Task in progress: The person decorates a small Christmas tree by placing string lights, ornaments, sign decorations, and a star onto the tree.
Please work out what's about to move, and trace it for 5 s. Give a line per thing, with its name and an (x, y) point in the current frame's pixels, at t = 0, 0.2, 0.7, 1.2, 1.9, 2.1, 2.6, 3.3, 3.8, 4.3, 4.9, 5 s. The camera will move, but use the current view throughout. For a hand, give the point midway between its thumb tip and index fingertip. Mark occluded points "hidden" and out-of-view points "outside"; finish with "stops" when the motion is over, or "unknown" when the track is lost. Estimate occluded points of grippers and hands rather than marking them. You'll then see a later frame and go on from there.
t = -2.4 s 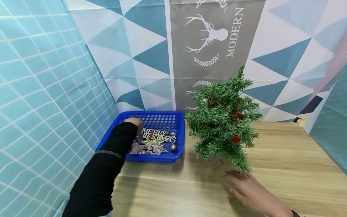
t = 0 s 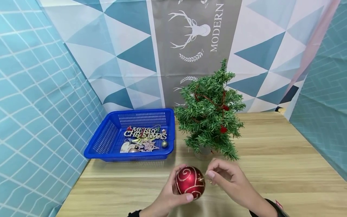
large red bauble with gold swirls: (190, 183) (205, 198) (200, 179) (214, 157) (216, 143) (217, 144) (217, 149) stops
left hand: (188, 180) (193, 183) (206, 170) (215, 133) (207, 120) (205, 121) (197, 125) (126, 134) unknown
right hand: (206, 178) (201, 187) (207, 171) (223, 132) (219, 121) (219, 121) (219, 128) (239, 159) (241, 163) (239, 163) (237, 166) (238, 167)

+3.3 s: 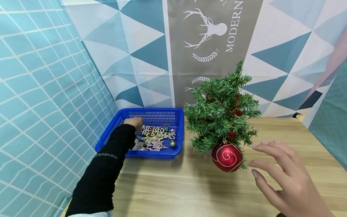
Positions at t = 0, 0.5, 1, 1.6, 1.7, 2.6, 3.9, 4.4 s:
pink glossy bauble: (141, 150) (141, 150) (141, 150) hidden hidden (134, 136) (218, 184) (216, 140)
right hand: (251, 171) (252, 176) (251, 176) (248, 179) (249, 180) (247, 181) (206, 166) (218, 131)

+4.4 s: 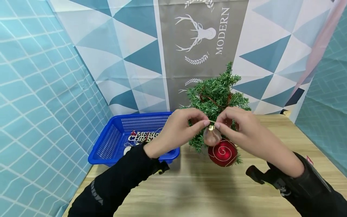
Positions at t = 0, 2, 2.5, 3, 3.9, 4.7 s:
pink glossy bauble: (212, 136) (199, 127) stops
small gold bauble: (168, 148) (168, 148) (168, 148) (168, 148) (152, 127) (152, 113)
Merry Christmas sign: (143, 137) (143, 137) (143, 137) (143, 137) (152, 138) (150, 139)
left hand: (205, 124) (131, 139) (140, 146) (158, 155) (149, 130) (150, 116)
right hand: (213, 127) (245, 152) (240, 160) (238, 162) (224, 164) (229, 166)

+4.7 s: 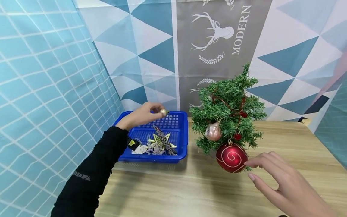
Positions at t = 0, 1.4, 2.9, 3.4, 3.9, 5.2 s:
small gold bauble: (164, 112) (203, 205) (223, 188) (210, 195) (202, 182) (199, 108)
left hand: (162, 115) (203, 209) (220, 171) (211, 179) (202, 172) (203, 96)
right hand: (243, 173) (219, 207) unknown

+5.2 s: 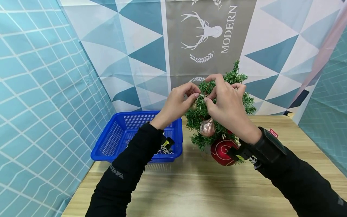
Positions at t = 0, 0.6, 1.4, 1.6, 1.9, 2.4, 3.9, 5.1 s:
small green Christmas tree: (205, 113) (205, 113) (205, 113) (205, 113) (205, 113) (220, 112) (217, 115) (217, 115)
large red bauble with gold swirls: (224, 152) (224, 152) (224, 152) (224, 152) (224, 152) (234, 152) (259, 130) (257, 120)
pink glossy bauble: (207, 128) (207, 128) (207, 128) (207, 128) (207, 128) (212, 130) (246, 131) (251, 122)
small gold bauble: (192, 105) (196, 115) (197, 120) (197, 120) (197, 120) (200, 123) (237, 134) (247, 127)
left hand: (197, 94) (197, 102) (182, 139) unknown
right hand: (205, 88) (204, 93) (249, 131) (245, 171) (217, 174) (210, 169) (220, 167) (215, 174)

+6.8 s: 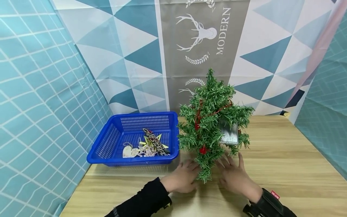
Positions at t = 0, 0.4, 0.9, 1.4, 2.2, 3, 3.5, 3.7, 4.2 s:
Merry Christmas sign: (155, 142) (158, 141) (164, 137) stops
pale wooden heart ornament: (130, 152) (130, 152) (130, 152) (130, 152) (130, 152) (131, 144) (131, 139) (138, 136) (198, 190)
right hand: (215, 172) (219, 169) (225, 172) (226, 175) (230, 175) (233, 175) (233, 177) (232, 178) (227, 181)

